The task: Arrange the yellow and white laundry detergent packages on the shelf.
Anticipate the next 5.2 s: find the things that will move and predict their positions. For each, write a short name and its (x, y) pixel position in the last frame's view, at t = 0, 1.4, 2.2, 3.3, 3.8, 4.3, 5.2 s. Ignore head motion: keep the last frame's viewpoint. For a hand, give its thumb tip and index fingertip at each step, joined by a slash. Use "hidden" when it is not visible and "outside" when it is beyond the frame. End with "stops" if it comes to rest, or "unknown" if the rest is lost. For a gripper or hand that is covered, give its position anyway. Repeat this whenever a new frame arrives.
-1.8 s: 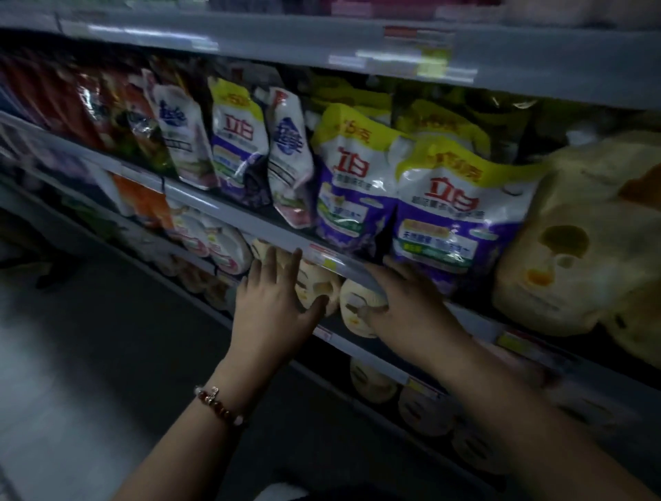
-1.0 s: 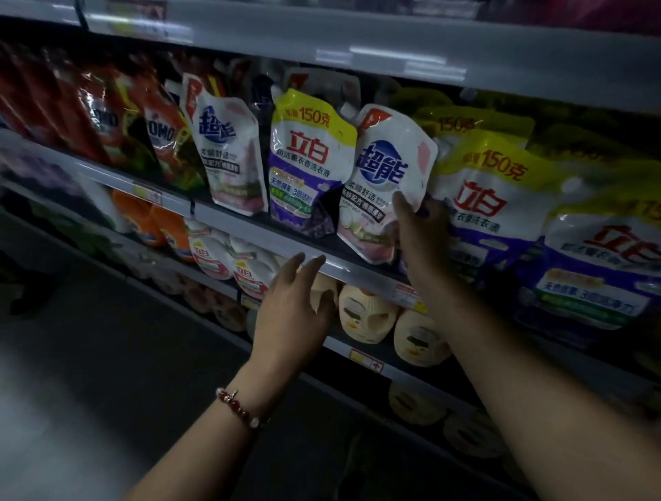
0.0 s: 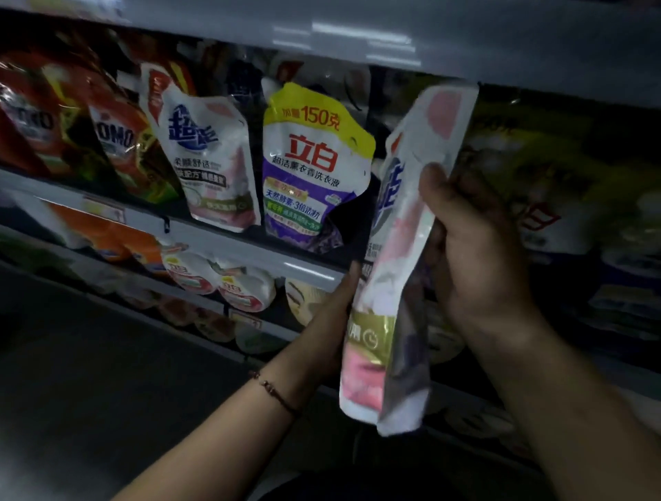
white and pink detergent pouch: (405, 253) (239, 378) (231, 379) (177, 286) (166, 281) (183, 260) (306, 175)
yellow, white and purple detergent pouch: (311, 168) (311, 168) (311, 168) (311, 168) (317, 172) (416, 204) (418, 200)
left hand: (363, 281)/(387, 293) (171, 341)/(193, 333) (227, 350)/(270, 354) (160, 288)/(163, 273) (149, 285)/(147, 269) (164, 262)/(171, 245) (236, 164)/(246, 164)
right hand: (419, 174)/(400, 171) (217, 413)/(229, 385) (190, 414)/(197, 301) (312, 219)/(312, 219) (326, 196)/(322, 207) (431, 235)/(427, 237) (322, 176)/(326, 179)

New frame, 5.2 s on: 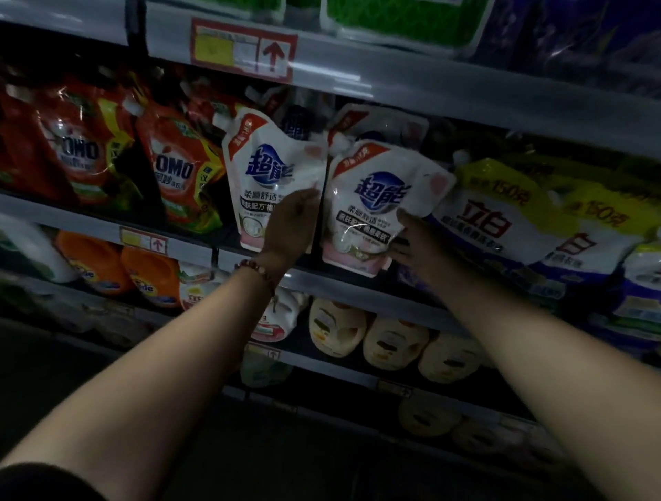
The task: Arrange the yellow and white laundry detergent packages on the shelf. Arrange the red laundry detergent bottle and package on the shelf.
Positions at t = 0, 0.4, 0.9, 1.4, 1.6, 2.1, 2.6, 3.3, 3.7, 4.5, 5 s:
yellow, white and purple detergent pouch: (480, 229) (480, 229) (480, 229) (480, 235) (480, 231) (462, 227) (458, 228) (462, 235) (451, 236) (471, 224) (410, 236)
left hand: (318, 199)/(319, 198) (355, 174)/(347, 134) (370, 147)/(372, 154) (445, 234)/(445, 211) (468, 227)/(465, 204) (440, 214)/(435, 226) (422, 222)/(431, 231) (439, 248)/(435, 256) (410, 246)/(411, 249) (366, 288)/(344, 248) (174, 284)/(137, 242)
right hand: (397, 210)/(392, 212) (412, 210)/(407, 215) (405, 211)/(399, 215) (495, 280)/(486, 276) (494, 272)/(483, 270) (517, 251)/(506, 268) (507, 235)/(499, 254) (487, 237)/(506, 196) (456, 183)/(466, 171) (413, 281)/(418, 214) (224, 307)/(219, 252)

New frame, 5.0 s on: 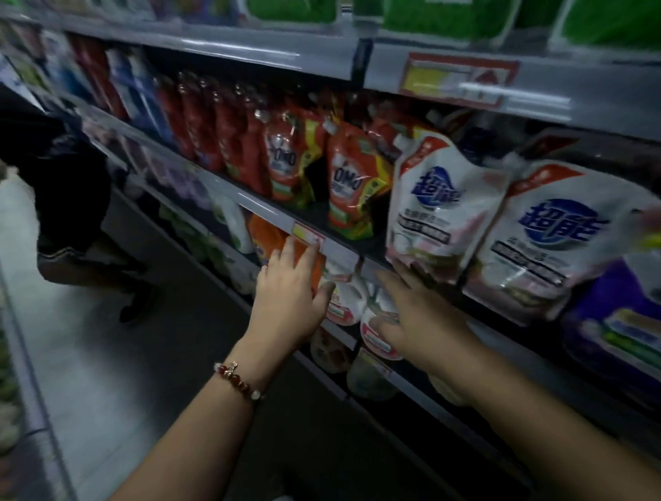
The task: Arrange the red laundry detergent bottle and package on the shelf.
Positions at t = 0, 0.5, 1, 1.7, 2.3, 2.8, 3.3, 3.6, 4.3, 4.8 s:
left hand: (332, 281)/(313, 239) (274, 239)/(276, 204) (324, 203)/(335, 174) (338, 170)/(344, 170) (344, 142)/(358, 137) (342, 201)/(349, 175) (334, 200)/(340, 188) (302, 199)/(311, 176) (274, 158)/(282, 121) (283, 136)/(285, 102)
right hand: (369, 314)/(375, 262) (295, 251)/(321, 223) (356, 201)/(368, 202) (351, 216)/(362, 212) (367, 256)/(371, 254) (346, 182)/(367, 188) (332, 200)/(361, 191) (312, 218)/(345, 187) (285, 184)/(305, 172) (298, 185)/(299, 187)

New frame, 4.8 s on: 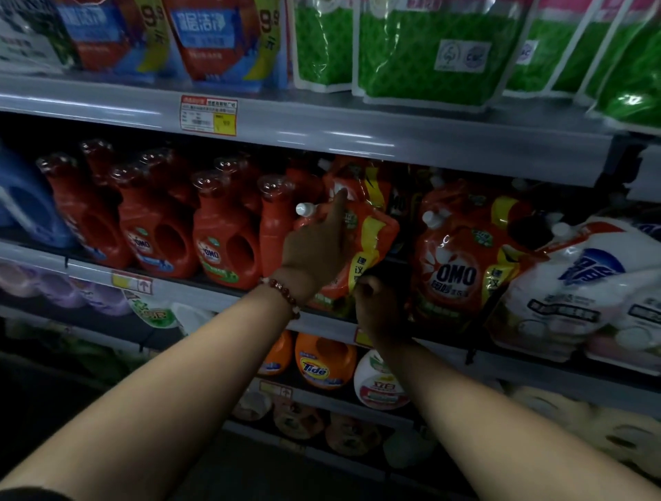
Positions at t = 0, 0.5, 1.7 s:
left hand: (347, 231)/(342, 186) (324, 205)/(327, 212) (321, 302)/(337, 259)
right hand: (361, 283)/(355, 283) (368, 290)/(367, 297) (342, 302)/(358, 268)

